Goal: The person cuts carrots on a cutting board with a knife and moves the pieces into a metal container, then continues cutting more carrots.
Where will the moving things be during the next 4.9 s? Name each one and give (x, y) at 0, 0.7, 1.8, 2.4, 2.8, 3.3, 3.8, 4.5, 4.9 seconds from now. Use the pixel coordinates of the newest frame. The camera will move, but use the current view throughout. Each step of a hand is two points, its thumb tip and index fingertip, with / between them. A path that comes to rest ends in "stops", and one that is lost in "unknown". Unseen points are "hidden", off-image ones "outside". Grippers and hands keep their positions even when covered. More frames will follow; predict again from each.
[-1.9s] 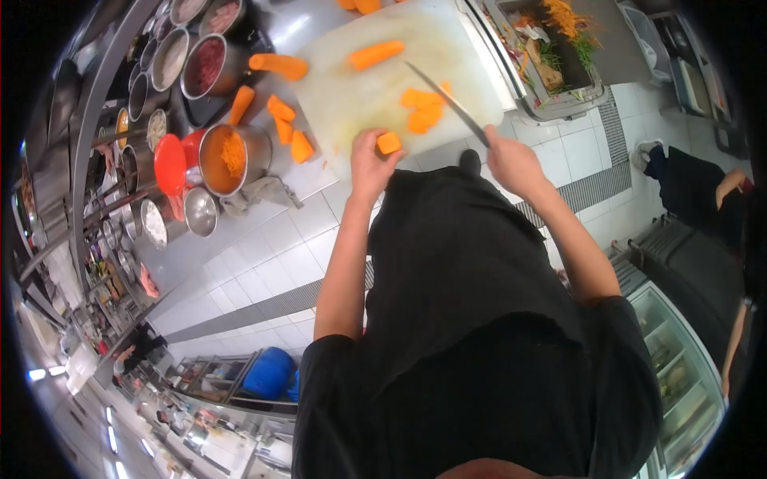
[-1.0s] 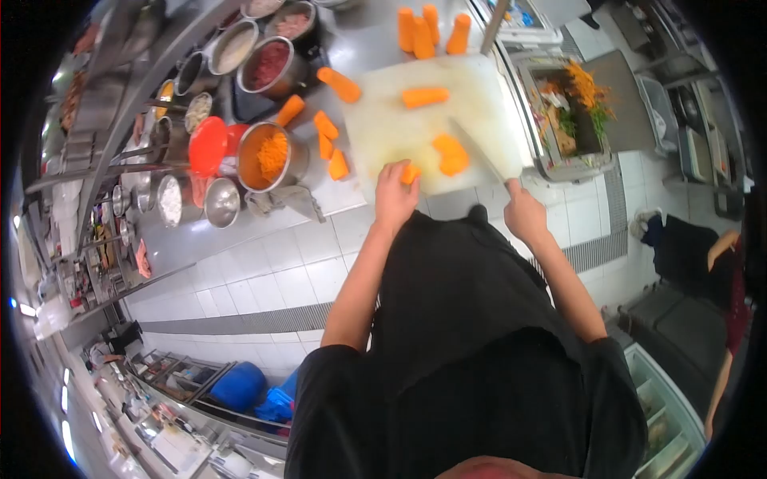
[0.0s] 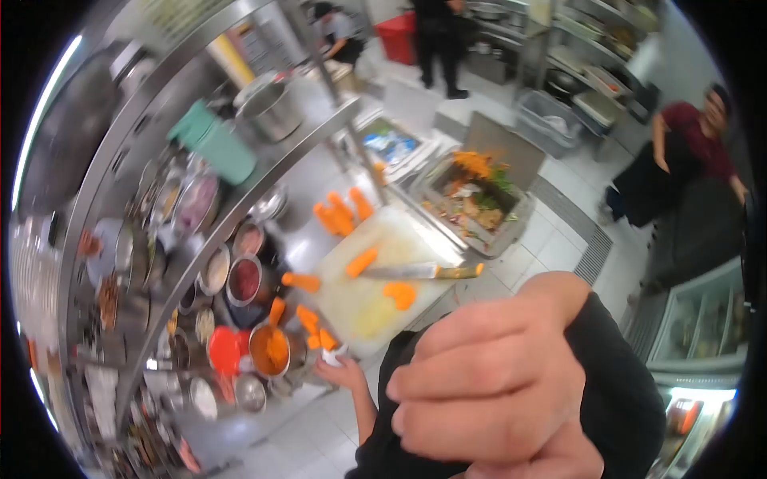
chef's knife with yellow handle: (419, 272) (419, 272) (419, 272) (418, 272) (408, 271) (437, 282) (436, 288) (441, 297) (437, 297)
left hand: (337, 358)/(318, 355) (419, 313)/(420, 302) (425, 344)/(432, 346) (403, 350)/(403, 350) (394, 333)/(387, 323) (412, 315)/(389, 299) (412, 302)/(396, 286) (397, 311)/(388, 299) (400, 304)/(396, 295)
right hand: (443, 423)/(466, 418) (431, 335)/(422, 323) (456, 338)/(456, 344) (437, 294)/(436, 277) (432, 283)/(423, 270) (464, 292)/(457, 285) (458, 300)/(455, 293) (466, 308)/(462, 302) (463, 309)/(459, 302)

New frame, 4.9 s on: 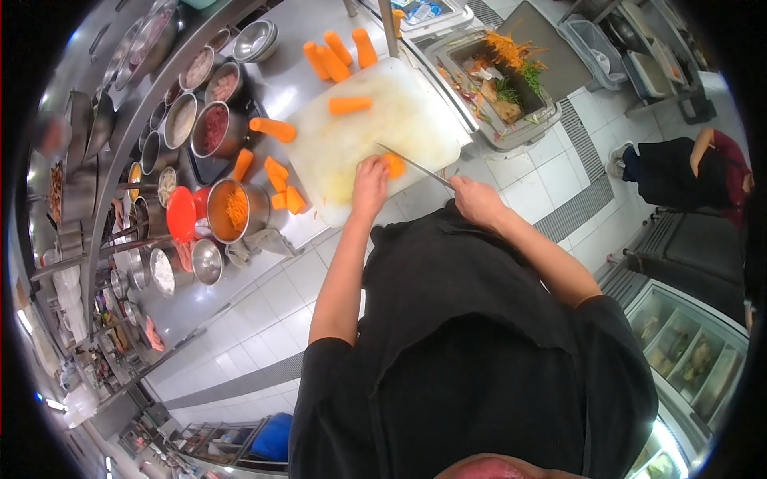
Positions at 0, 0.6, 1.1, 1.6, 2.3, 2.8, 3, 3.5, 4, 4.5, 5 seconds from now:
chef's knife with yellow handle: (430, 174) (429, 175) (410, 160) (377, 146) (371, 148) (372, 150) (371, 150) (370, 151) stops
right hand: (460, 197)/(457, 187) (458, 196)/(456, 187) (439, 181)/(437, 168) (411, 165)/(408, 158) (406, 168)/(404, 160) (402, 171)/(402, 165) (403, 171)/(403, 165) (404, 170)/(402, 163) (401, 172)/(399, 167) stops

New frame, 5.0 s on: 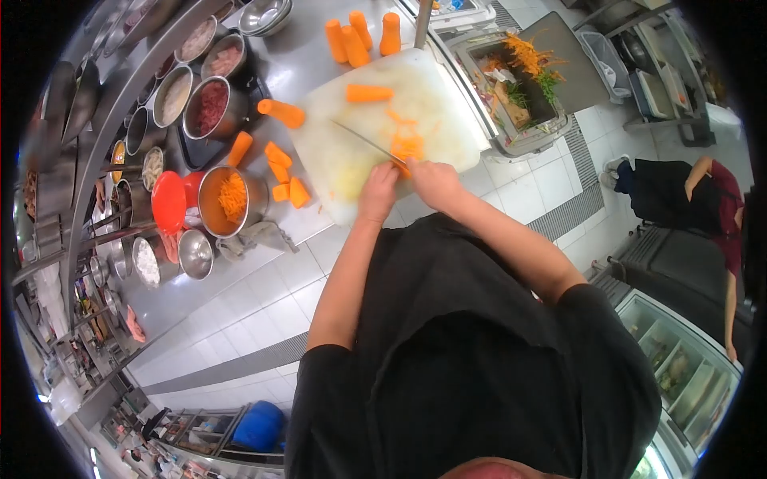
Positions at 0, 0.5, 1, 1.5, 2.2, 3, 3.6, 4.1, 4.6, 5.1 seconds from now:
chef's knife with yellow handle: (385, 152) (381, 152) (380, 153) (377, 153) (452, 151) (472, 153) (437, 168) (441, 175) (437, 171) (331, 210)
pile of thin carrot slices: (406, 151) (405, 151) (405, 150) (406, 148) (405, 156) (406, 157) (401, 164) (408, 152) (411, 152) (318, 168)
left hand: (392, 178)/(397, 171) (391, 178)/(395, 170) (391, 181)/(396, 171) (390, 182)/(395, 172) (390, 120)/(393, 116) (405, 140)/(399, 121) (414, 176)/(380, 147) (421, 144)/(394, 129) (419, 146)/(395, 132) (272, 179)/(268, 174)
right hand: (418, 174)/(417, 169) (416, 178)/(415, 172) (413, 177)/(414, 172) (408, 181)/(410, 173) (478, 176)/(480, 169) (506, 180)/(504, 169) (471, 195)/(470, 184) (463, 197)/(465, 199) (455, 198)/(457, 201) (348, 221)/(357, 214)

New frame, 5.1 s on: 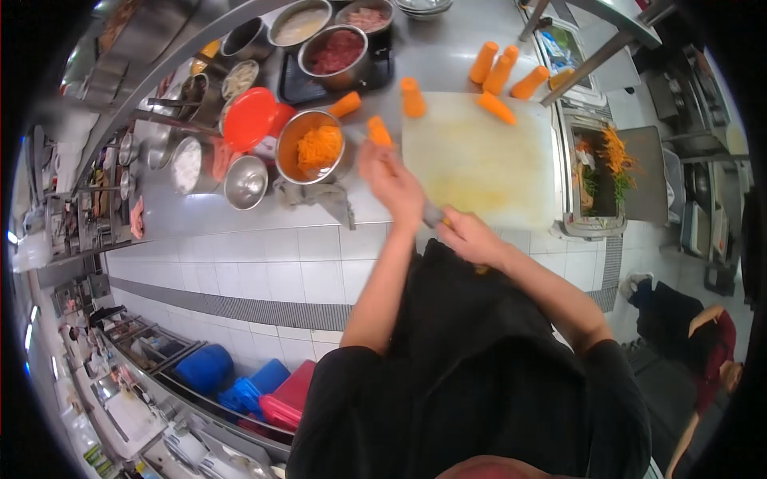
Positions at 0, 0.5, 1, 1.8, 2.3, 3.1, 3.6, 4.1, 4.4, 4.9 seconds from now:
chef's knife with yellow handle: (425, 211) (531, 204) (533, 207) (527, 210) stops
pile of thin carrot slices: (415, 164) (324, 141) (318, 146) stops
peeled carrot: (496, 109) (496, 109) (496, 109) (476, 187) stops
left hand: (392, 154)/(389, 147) (306, 143)/(308, 122) (443, 145)/(452, 131) (472, 199)/(469, 178) (469, 205)/(464, 188) (419, 203)/(421, 197) (428, 373)/(433, 344) outside outside unknown
right hand: (438, 229)/(446, 225) (539, 242)/(544, 227) (540, 246)/(543, 237) (539, 249)/(540, 236) (535, 243)/(536, 233) stops

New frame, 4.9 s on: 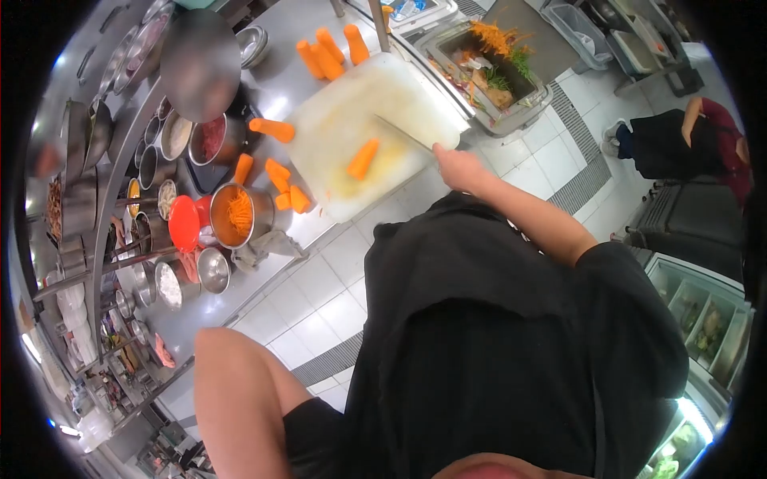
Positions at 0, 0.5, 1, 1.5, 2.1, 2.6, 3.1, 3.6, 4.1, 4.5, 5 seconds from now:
chef's knife with yellow handle: (419, 143) (420, 142) (403, 167) (404, 174) (400, 172) (384, 161) (390, 169) (389, 168) (389, 174) (388, 176) (395, 178)
peeled carrot: (363, 158) (363, 158) (364, 157) (365, 158) (365, 157) (368, 158) (367, 161) (348, 185) (352, 178) stops
left hand: outside outside (353, 159)/(355, 153) (359, 161)/(361, 154) (359, 161)/(360, 153) (362, 162)/(362, 153) (360, 162)/(362, 155) (363, 181)/(346, 171) (360, 181)/(345, 177) (361, 179)/(352, 174) (360, 179)/(352, 173)
right hand: (449, 166)/(443, 156) (448, 162)/(444, 154) (438, 188)/(434, 179) (438, 198)/(433, 187) (434, 194)/(430, 186) (419, 180)/(411, 167) (424, 192)/(417, 179) (429, 183)/(419, 173) (429, 190)/(418, 177) (430, 192)/(421, 180) (441, 191)/(436, 183)

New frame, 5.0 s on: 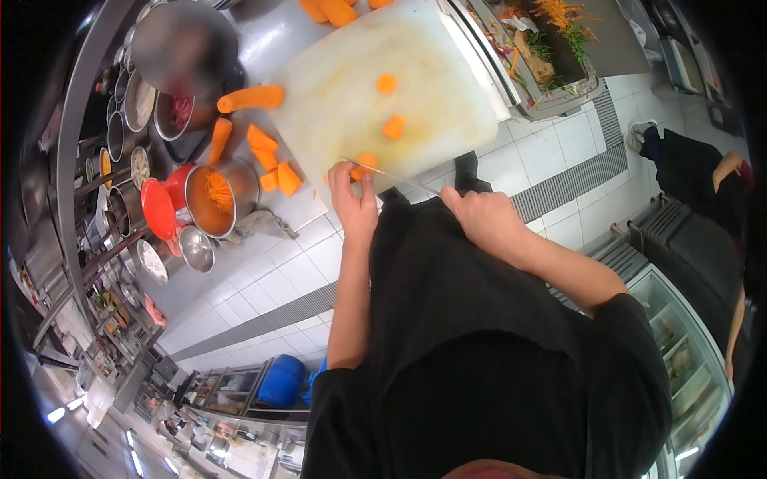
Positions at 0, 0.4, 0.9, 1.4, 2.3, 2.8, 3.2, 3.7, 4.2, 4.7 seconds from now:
chef's knife with yellow handle: (412, 183) (404, 178) (396, 164) (406, 170) (391, 167) (386, 167) (387, 156) (397, 173) (383, 166) (411, 185)
left hand: (366, 174)/(357, 165) (367, 172)/(358, 166) (371, 171)/(357, 159) (382, 175)/(362, 161) (383, 174)/(363, 160) (382, 174)/(362, 159) (383, 179)/(363, 154) stops
right hand: (466, 210)/(462, 201) (455, 202)/(451, 193) (443, 183)/(431, 169) (449, 191)/(442, 179) (433, 190)/(429, 180) (428, 189)/(424, 179) (430, 178)/(418, 162) (444, 194)/(437, 183) (423, 190)/(421, 180) (455, 210)/(453, 201)

